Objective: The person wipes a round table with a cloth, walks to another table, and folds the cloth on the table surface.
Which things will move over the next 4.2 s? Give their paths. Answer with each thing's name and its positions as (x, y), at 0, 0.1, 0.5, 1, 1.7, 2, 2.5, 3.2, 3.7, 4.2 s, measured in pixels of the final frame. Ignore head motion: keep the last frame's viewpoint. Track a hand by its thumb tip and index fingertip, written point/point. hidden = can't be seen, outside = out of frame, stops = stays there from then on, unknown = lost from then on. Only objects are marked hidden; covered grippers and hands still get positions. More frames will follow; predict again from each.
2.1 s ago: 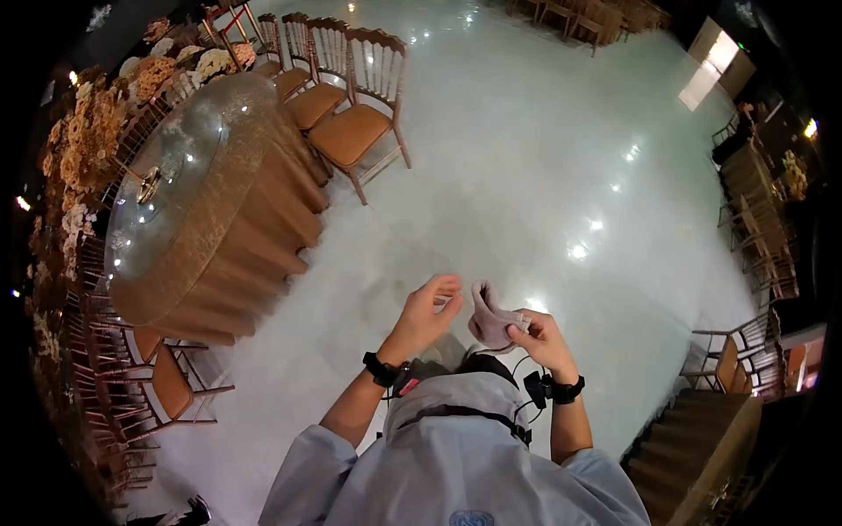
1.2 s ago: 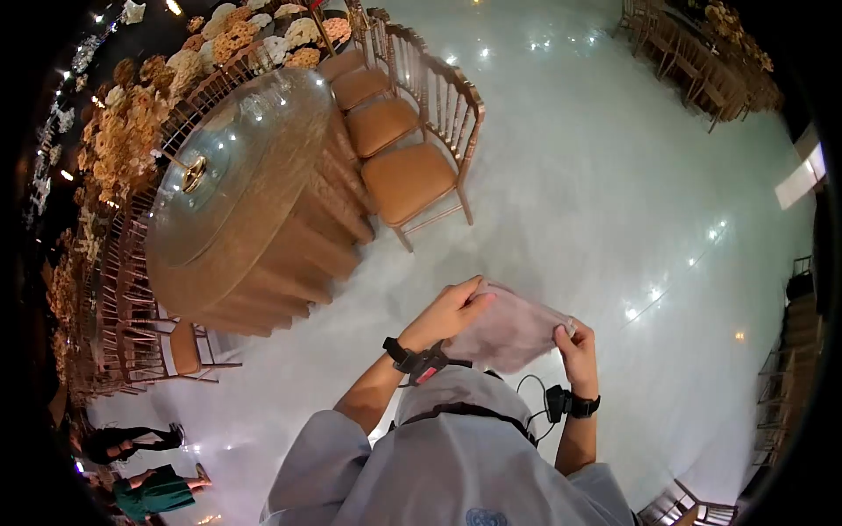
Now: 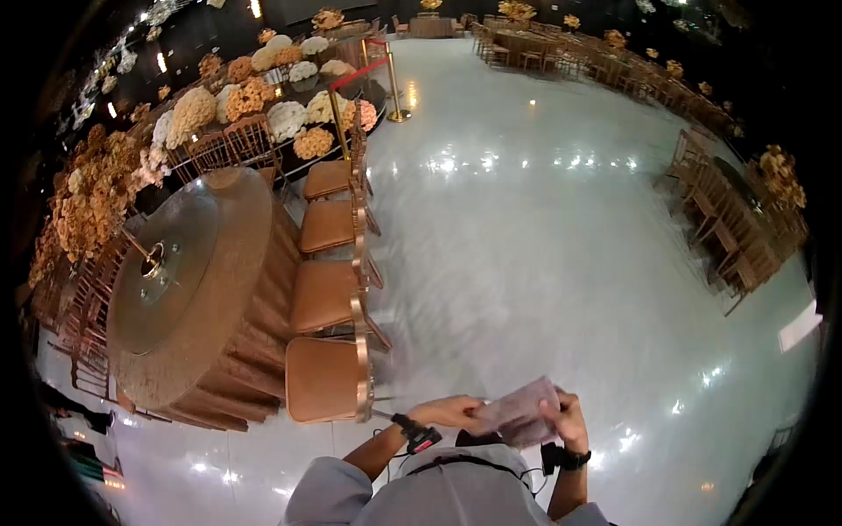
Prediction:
pale pink cloth: (518, 412) (521, 375) (523, 308) (537, 188) (528, 104) (535, 76) (534, 49) (492, 32) (489, 27) (472, 25)
left hand: (479, 435)/(483, 423) (487, 391)/(488, 381) (499, 312)/(501, 303) (512, 169)/(514, 173) (411, 201)/(407, 207) (416, 229)/(414, 235) (450, 116)/(449, 119) (424, 140)/(423, 142) (429, 106)/(430, 110) (423, 86)/(423, 89)
right hand: (541, 404)/(541, 411) (552, 365)/(552, 376) (544, 291)/(537, 297) (561, 190)/(547, 193) (531, 101)/(529, 103) (532, 75)/(534, 76) (530, 48)/(534, 47) (488, 34)/(487, 32) (482, 32)/(485, 31) (466, 27)/(471, 26)

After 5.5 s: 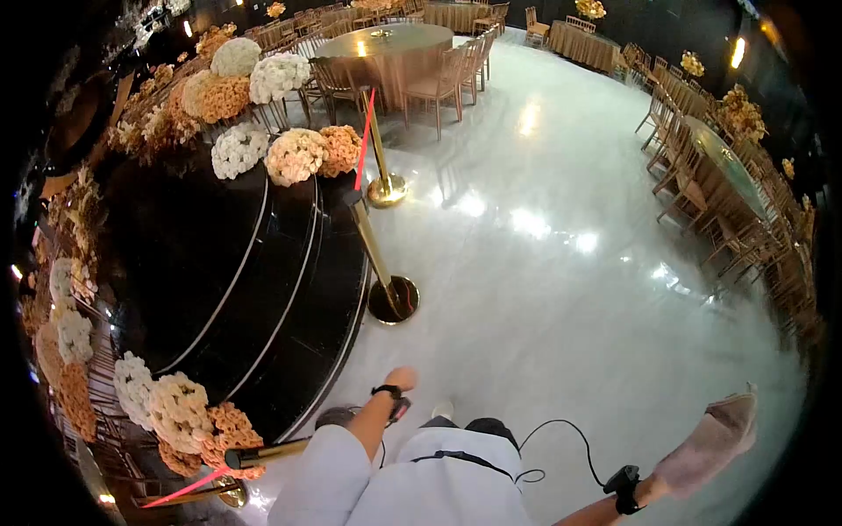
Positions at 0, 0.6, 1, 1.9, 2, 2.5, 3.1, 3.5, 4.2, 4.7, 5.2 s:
pale pink cloth: (712, 443) (572, 215) (530, 168) (505, 91) (501, 82) (483, 70) (481, 53) (455, 53) stops
left hand: (414, 378)/(410, 379) (525, 213)/(549, 231) (507, 147)/(516, 156) (491, 89)/(483, 89) (498, 78)/(491, 80) (472, 66)/(473, 66) (461, 51)/(462, 53) (458, 55)/(452, 55) stops
right hand: (714, 430)/(736, 412) (590, 191)/(573, 190) (553, 174)/(545, 175) (511, 86)/(507, 92) (501, 78)/(496, 83) (491, 72)/(485, 73) (496, 50)/(495, 50) (459, 49)/(457, 48) (456, 49)/(458, 52) (458, 47)/(460, 48) (463, 57)/(459, 55)

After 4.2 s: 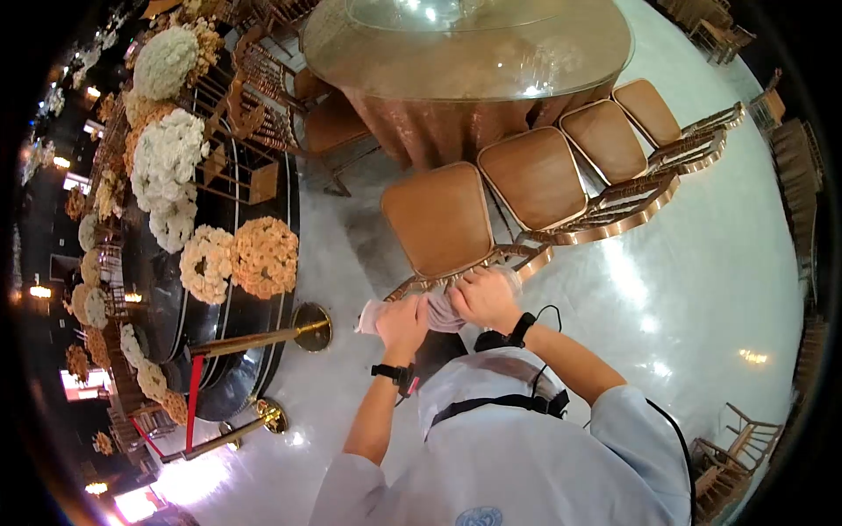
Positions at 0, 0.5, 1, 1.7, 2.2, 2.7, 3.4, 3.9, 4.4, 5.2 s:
pale pink cloth: (441, 310) (472, 297) (444, 307) (460, 302) (473, 297) (472, 296) (469, 295) (472, 295) (492, 290) (497, 283)
left hand: (426, 298)/(418, 306) (455, 294)/(447, 295) (428, 319)/(412, 308) (442, 328)/(440, 304) (473, 321)/(457, 297) (461, 320)/(450, 301) (460, 317)/(447, 302) (459, 318)/(446, 302) (483, 313)/(472, 288) (484, 305)/(470, 295)
right hand: (455, 294)/(465, 292) (487, 270)/(498, 267) (471, 310)/(469, 294) (492, 296)/(490, 289) (495, 289)/(500, 286) (500, 290)/(502, 283) (491, 291)/(489, 286) (493, 287)/(495, 284) (513, 278)/(513, 270) (520, 274)/(524, 270)

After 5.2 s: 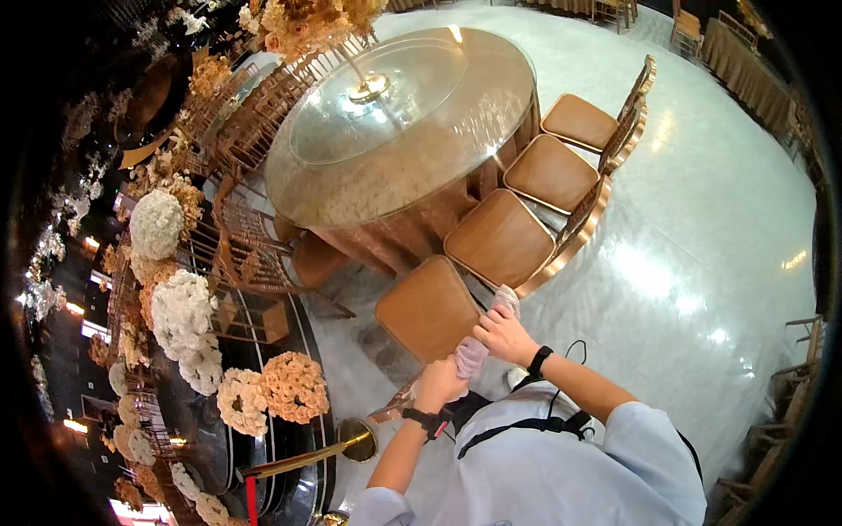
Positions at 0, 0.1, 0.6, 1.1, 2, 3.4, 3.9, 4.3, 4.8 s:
pale pink cloth: (470, 354) (470, 356) (423, 393) (428, 391) (451, 375) (456, 370) (497, 318) (549, 267) (577, 237)
left hand: (468, 375)/(455, 370) (463, 380)/(450, 370) (414, 415)/(403, 399) (415, 414)/(410, 401) (435, 398)/(430, 395) (451, 394)/(437, 373) (495, 339)/(474, 323) (549, 286)/(529, 265) (581, 253)/(562, 242)
right hand: (484, 339)/(485, 335) (481, 342)/(482, 337) (447, 381)/(447, 375) (451, 383)/(450, 379) (476, 361)/(472, 355) (479, 359)/(474, 350) (515, 300)/(515, 296) (569, 251)/(565, 243) (588, 222)/(581, 211)

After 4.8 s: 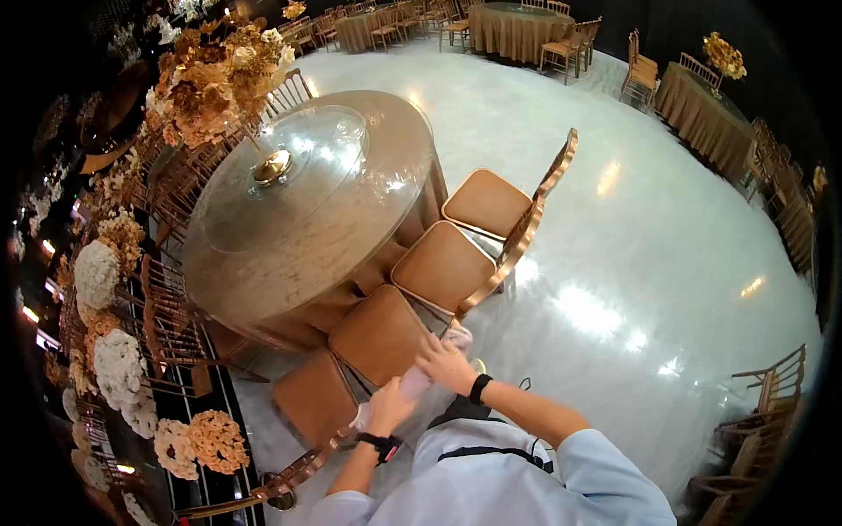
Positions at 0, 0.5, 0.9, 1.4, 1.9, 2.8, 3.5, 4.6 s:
pale pink cloth: (414, 381) (445, 340) (478, 292) (521, 241) (551, 176) (569, 157) (569, 133) (530, 81)
left hand: (418, 397)/(401, 382) (454, 358)/(425, 335) (482, 311)/(457, 286) (523, 258)/(503, 238) (553, 192)/(531, 179) (578, 156)/(558, 159) (577, 136)/(563, 132) (526, 83)/(522, 85)
right hand: (429, 367)/(422, 355) (462, 327)/(444, 309) (496, 283)/(478, 263) (539, 235)/(522, 212) (565, 172)/(553, 151) (576, 155)/(563, 147) (574, 132)/(564, 128) (539, 80)/(534, 83)

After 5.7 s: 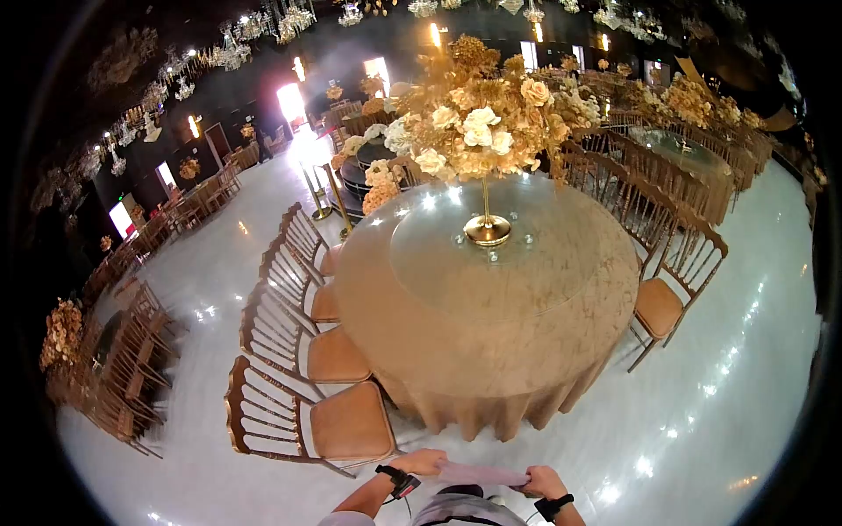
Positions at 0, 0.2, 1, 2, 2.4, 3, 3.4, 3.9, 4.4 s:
pale pink cloth: (482, 475) (506, 461) (536, 359) (527, 330) (528, 351) (526, 361) (527, 354) (525, 349) (518, 324)
left hand: (439, 473)/(444, 463) (462, 449)/(469, 441) (518, 372)/(514, 358) (515, 340)/(505, 324) (517, 368)/(507, 348) (499, 376)/(497, 365) (489, 355)/(488, 353) (506, 375)/(504, 360) (504, 346)/(498, 333)
right hand: (518, 487)/(527, 481) (542, 469)/(553, 464) (547, 358)/(551, 339) (540, 331)/(540, 313) (543, 355)/(545, 335) (565, 356)/(560, 348) (569, 341)/(566, 337) (552, 368)/(551, 350) (541, 341)/(542, 325)

